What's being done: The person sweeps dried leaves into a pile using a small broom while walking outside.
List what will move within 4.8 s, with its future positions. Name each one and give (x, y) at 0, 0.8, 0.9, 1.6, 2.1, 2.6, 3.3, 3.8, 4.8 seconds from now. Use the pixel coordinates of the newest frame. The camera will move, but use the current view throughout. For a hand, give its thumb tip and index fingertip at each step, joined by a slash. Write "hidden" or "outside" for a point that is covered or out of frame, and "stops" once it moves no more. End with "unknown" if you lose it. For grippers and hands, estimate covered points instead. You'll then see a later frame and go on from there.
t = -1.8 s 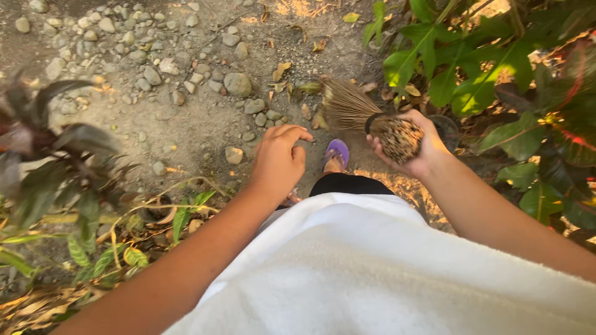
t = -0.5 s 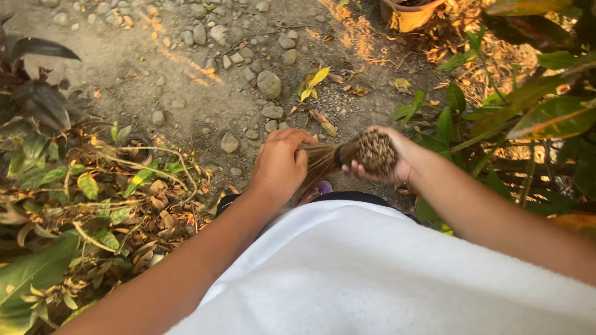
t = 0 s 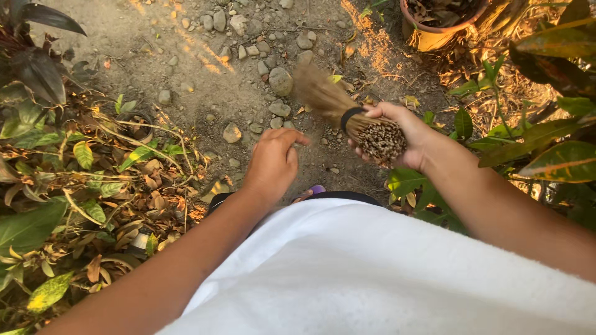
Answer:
small stick broom: (350, 117) (343, 116) (349, 110) outside (330, 25) outside outside (447, 10) outside
bunch of dried leaves: (337, 87) (336, 77) (318, 74) outside outside outside outside outside outside
left hand: (290, 150)/(306, 143) (291, 129)/(306, 123) (293, 114)/(307, 110) outside outside outside outside outside outside
right hand: (369, 115)/(355, 117) (359, 111)/(339, 119) (368, 109)/(347, 117) outside (347, 10)/(335, 12) outside outside outside/(439, 5) outside

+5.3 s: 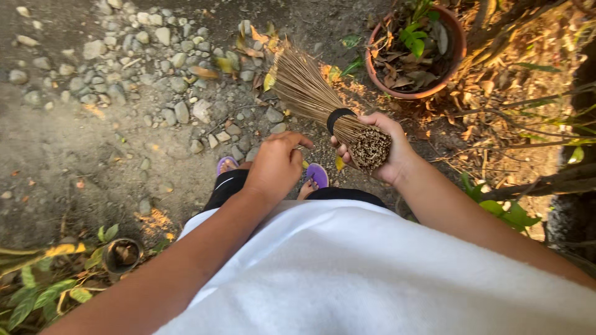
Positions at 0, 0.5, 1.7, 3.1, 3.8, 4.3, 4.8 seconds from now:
small stick broom: (337, 116) (275, 99) (250, 127) (253, 159) (200, 132) (146, 23) (229, 14)
bunch of dried leaves: (250, 63) (231, 57) (231, 57) (231, 57) (231, 57) (168, 47) outside
left hand: (295, 152)/(308, 145) (198, 125)/(213, 117) (103, 119)/(121, 114) (117, 124)/(134, 123) (81, 99)/(96, 97) (61, 78)/(76, 74) (81, 21)/(96, 14)
right hand: (364, 115)/(338, 124) (291, 79)/(272, 84) (280, 121)/(254, 114) (258, 147)/(251, 150) (215, 113)/(200, 113) (184, 6)/(153, 18) outside

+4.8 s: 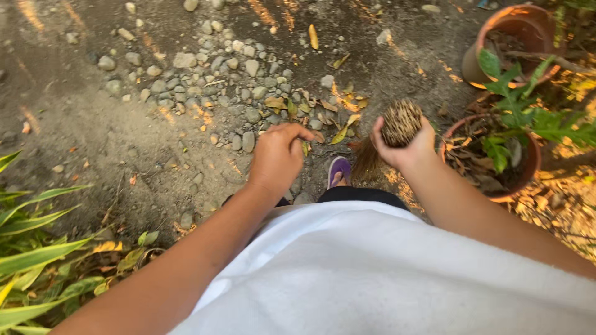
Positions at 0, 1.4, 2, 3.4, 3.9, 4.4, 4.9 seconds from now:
small stick broom: (389, 136) (378, 48) (394, 63) (466, 9) (402, 7) outside outside
bunch of dried leaves: (321, 112) (337, 55) (342, 38) (294, 34) stops
left hand: (296, 139)/(310, 135) (342, 135)/(351, 127) (354, 135)/(362, 127) (389, 42)/(400, 44) outside outside outside
right hand: (414, 112)/(392, 111) (399, 39)/(377, 55) (410, 49)/(392, 60) (504, 1)/(467, 16) outside outside outside

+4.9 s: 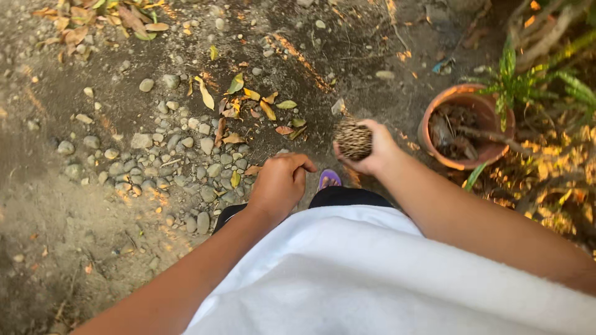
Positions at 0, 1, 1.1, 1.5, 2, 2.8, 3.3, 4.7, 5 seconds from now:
small stick broom: (352, 140) (309, 90) (286, 83) (311, 132) (264, 85) (201, 144) (201, 182) (162, 0) outside
bunch of dried leaves: (246, 106) (260, 99) (252, 101) (257, 95) (240, 111) (172, 124) (158, 118) (118, 20) outside
left hand: (299, 169)/(311, 167) (308, 150)/(317, 142) (306, 158)/(315, 149) (301, 163)/(307, 154) (287, 192)/(291, 182) (194, 227)/(201, 213) (162, 215)/(170, 201) (127, 58)/(144, 58) (76, 35)/(92, 33)
right hand: (358, 123)/(346, 126) (308, 61)/(298, 77) (307, 49)/(288, 78) (317, 101)/(317, 132) (273, 84)/(258, 81) (201, 139)/(205, 145) (187, 156)/(201, 181) outside outside

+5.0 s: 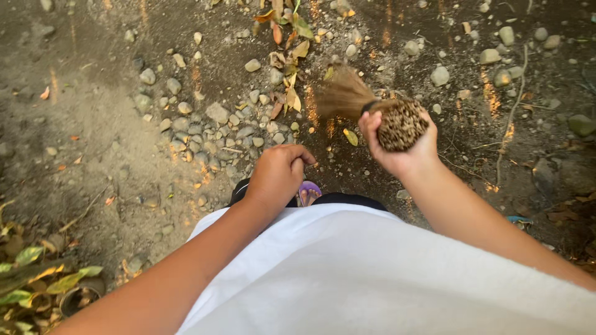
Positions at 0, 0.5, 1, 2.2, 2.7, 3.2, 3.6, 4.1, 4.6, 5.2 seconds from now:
small stick broom: (372, 109) (306, 86) (352, 68) (491, 145) (428, 62) (450, 23) outside outside outside outside
bunch of dried leaves: (287, 61) (258, 33) (258, 6) outside outside outside outside outside outside outside
left hand: (297, 160)/(310, 161) (240, 119)/(255, 121) (261, 92)/(274, 96) (416, 57)/(424, 67) (425, 35)/(431, 45) outside outside outside outside outside
right hand: (412, 107)/(372, 112) (324, 57)/(301, 65) (389, 69)/(351, 70) (501, 142)/(480, 144) (447, 59)/(422, 66) (458, 14)/(439, 26) outside outside outside outside

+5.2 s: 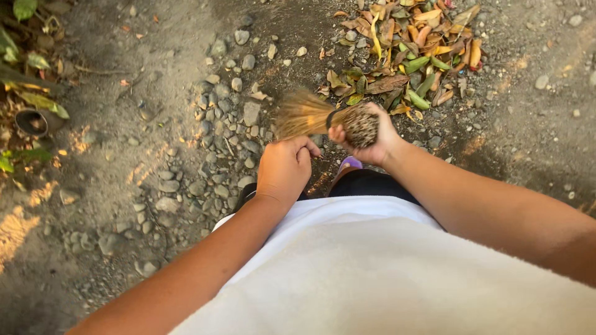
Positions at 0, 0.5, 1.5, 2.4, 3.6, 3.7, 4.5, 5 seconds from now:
small stick broom: (333, 121) (373, 153) (371, 118) (382, 89) outside (182, 5) outside outside
bunch of dried leaves: (405, 58) (405, 58) (416, 51) (417, 32) (422, 30) stops
left hand: (303, 148)/(315, 152) (352, 158)/(364, 159) (342, 162)/(354, 161) (322, 134)/(334, 135) (174, 58)/(191, 60) (163, 52)/(179, 53) outside outside
right hand: (361, 104)/(333, 122) (406, 138)/(380, 158) (400, 93)/(374, 114) (420, 58)/(384, 87) outside outside/(192, 4) outside outside

